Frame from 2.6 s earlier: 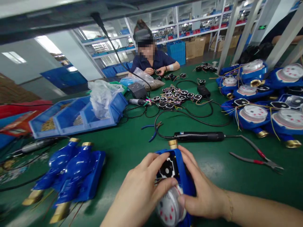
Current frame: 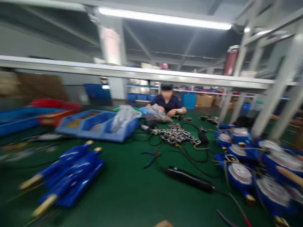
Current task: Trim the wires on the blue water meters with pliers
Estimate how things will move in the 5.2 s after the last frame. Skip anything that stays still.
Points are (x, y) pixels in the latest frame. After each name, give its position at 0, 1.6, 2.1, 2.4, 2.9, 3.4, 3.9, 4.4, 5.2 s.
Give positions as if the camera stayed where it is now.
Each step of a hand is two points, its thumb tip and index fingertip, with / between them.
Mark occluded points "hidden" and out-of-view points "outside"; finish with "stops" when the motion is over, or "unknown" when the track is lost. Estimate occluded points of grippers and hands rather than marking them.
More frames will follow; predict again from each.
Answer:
blue water meter with loose wires: (78, 181) (78, 181) (78, 181) (78, 181) (83, 186) (114, 224) outside (198, 224) (191, 224)
blue water meter with loose wires: (64, 164) (64, 164) (64, 164) (64, 164) (64, 164) (64, 164) (64, 164) (71, 172) outside

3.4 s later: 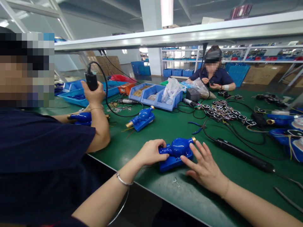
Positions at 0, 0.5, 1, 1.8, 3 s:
blue water meter with loose wires: (176, 153) (205, 180) (241, 178) (238, 175) (233, 165)
blue water meter with loose wires: (143, 119) (143, 119) (143, 117) (184, 159) (212, 155)
left hand: (168, 154)/(165, 150) (177, 142)/(174, 138) (144, 124)/(141, 117) (183, 152)/(178, 151) (202, 147)/(196, 135)
right hand: (190, 168)/(181, 159) (213, 188)/(209, 169) (249, 167)/(244, 175) (244, 160)/(239, 157) (242, 155)/(233, 152)

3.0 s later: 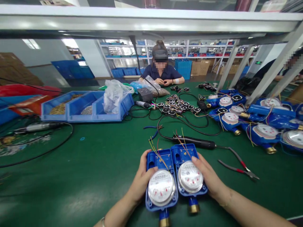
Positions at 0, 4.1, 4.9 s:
blue water meter with loose wires: (188, 171) (188, 164) (188, 164)
blue water meter with loose wires: (161, 180) (157, 171) (157, 171)
red and grey cutting pliers: (240, 168) (186, 132) (147, 148)
left hand: (157, 165)/(152, 150) (194, 187)/(204, 178) (199, 194)/(205, 185)
right hand: (193, 157)/(188, 153) (198, 127)/(196, 118) (164, 144)/(167, 133)

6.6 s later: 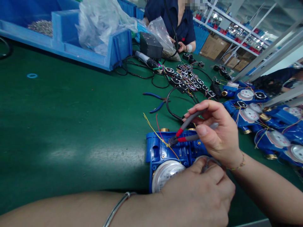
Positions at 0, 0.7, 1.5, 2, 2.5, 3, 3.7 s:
red and grey cutting pliers: (185, 134) hidden hidden (224, 165) stops
small black module with wires: hidden hidden (219, 90) (219, 90) (219, 90) (216, 91) outside
left hand: (230, 211)/(227, 192) (219, 208)/(231, 184) (225, 205)/(236, 183) (208, 193)/(218, 174) unknown
right hand: (196, 131)/(198, 111) (237, 136)/(245, 124) (186, 133)/(190, 126) (209, 129)/(220, 115) (200, 93)/(202, 88) (207, 95)/(210, 92) (246, 146)/(247, 131)

